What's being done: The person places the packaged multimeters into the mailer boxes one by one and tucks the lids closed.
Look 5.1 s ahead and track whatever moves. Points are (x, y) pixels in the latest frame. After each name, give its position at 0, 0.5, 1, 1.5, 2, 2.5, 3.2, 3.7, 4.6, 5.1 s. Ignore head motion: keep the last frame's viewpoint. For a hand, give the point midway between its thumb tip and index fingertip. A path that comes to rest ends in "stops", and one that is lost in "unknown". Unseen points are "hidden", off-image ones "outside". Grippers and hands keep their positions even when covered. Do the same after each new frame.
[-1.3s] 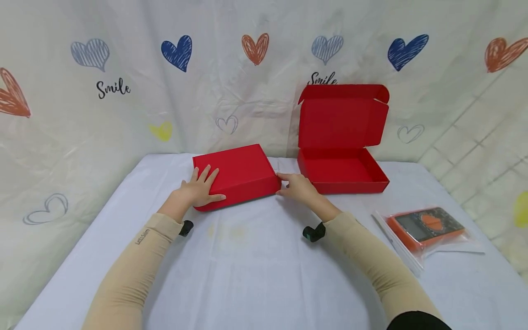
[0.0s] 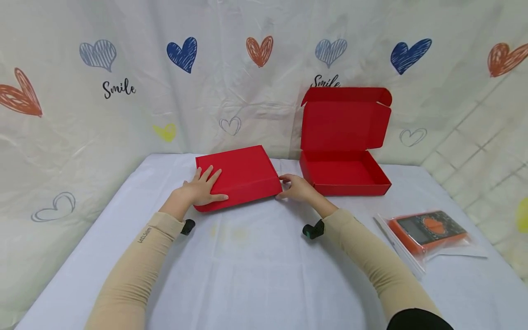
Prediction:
right hand: (285, 187) (285, 188) (286, 190) (285, 184) (270, 181) (268, 183) (264, 193) stops

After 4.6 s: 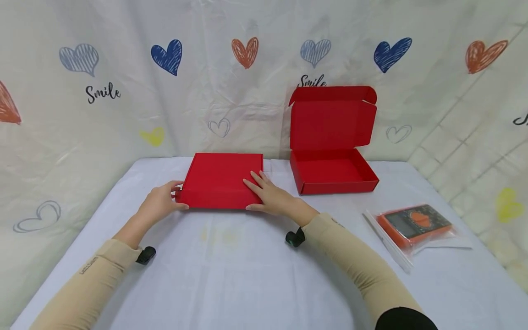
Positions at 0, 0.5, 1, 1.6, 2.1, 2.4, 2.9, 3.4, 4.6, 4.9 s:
left hand: (192, 195) (188, 199) (189, 201) (189, 200) (188, 202) (190, 200) (196, 188) (212, 185) (216, 187) (216, 186)

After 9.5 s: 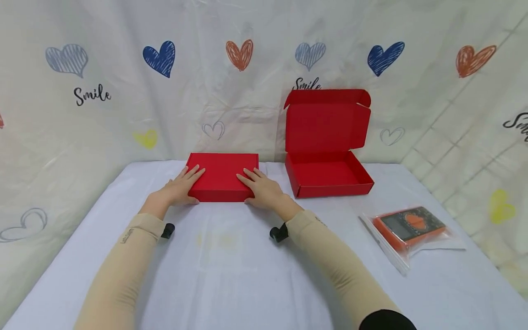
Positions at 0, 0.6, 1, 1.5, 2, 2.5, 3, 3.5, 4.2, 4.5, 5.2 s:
orange multimeter in clear bag: (410, 227) (410, 227) (410, 227) (410, 227) (410, 227) (410, 227) (410, 227) (407, 231) (402, 225) (401, 224) (398, 220)
left hand: (207, 185) (217, 176) (230, 160) (253, 151) (284, 158) (301, 168) (308, 175) (312, 178) (303, 176) stops
right hand: (248, 189) (267, 188) (290, 175) (331, 166) (364, 168) (380, 185) (395, 206) (409, 224) (405, 219) (402, 220) (397, 221)

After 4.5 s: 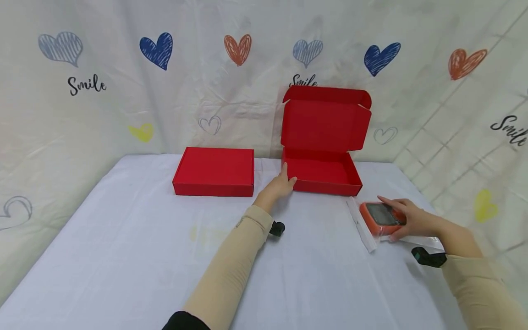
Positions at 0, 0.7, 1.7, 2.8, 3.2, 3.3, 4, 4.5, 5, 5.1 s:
orange multimeter in clear bag: (390, 218) (388, 215) (395, 202) (346, 157) (333, 155) (332, 154) (319, 151) (317, 153) (314, 159) (315, 160)
right hand: (393, 217) (387, 217) (394, 205) (351, 158) (338, 156) (336, 155) (323, 153) (320, 156) (317, 160) (317, 162)

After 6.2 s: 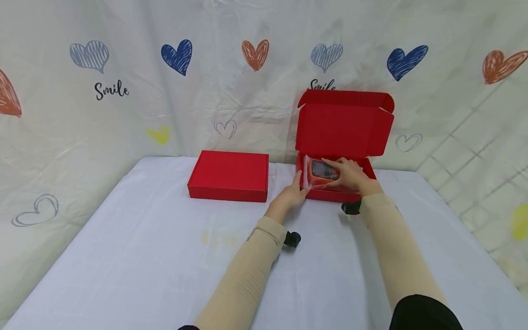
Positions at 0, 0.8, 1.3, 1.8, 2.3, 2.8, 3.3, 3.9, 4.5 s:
orange multimeter in clear bag: (332, 174) (329, 176) (328, 177) (327, 180) (325, 183) (324, 184) (326, 185) (330, 187) (330, 187)
left hand: (312, 179) (313, 180) (311, 181) (309, 184) (308, 186) (309, 186) (306, 177) (296, 151) (297, 147)
right hand: (333, 173) (332, 177) (330, 177) (328, 180) (327, 183) (325, 185) (330, 178) (368, 153) (392, 148)

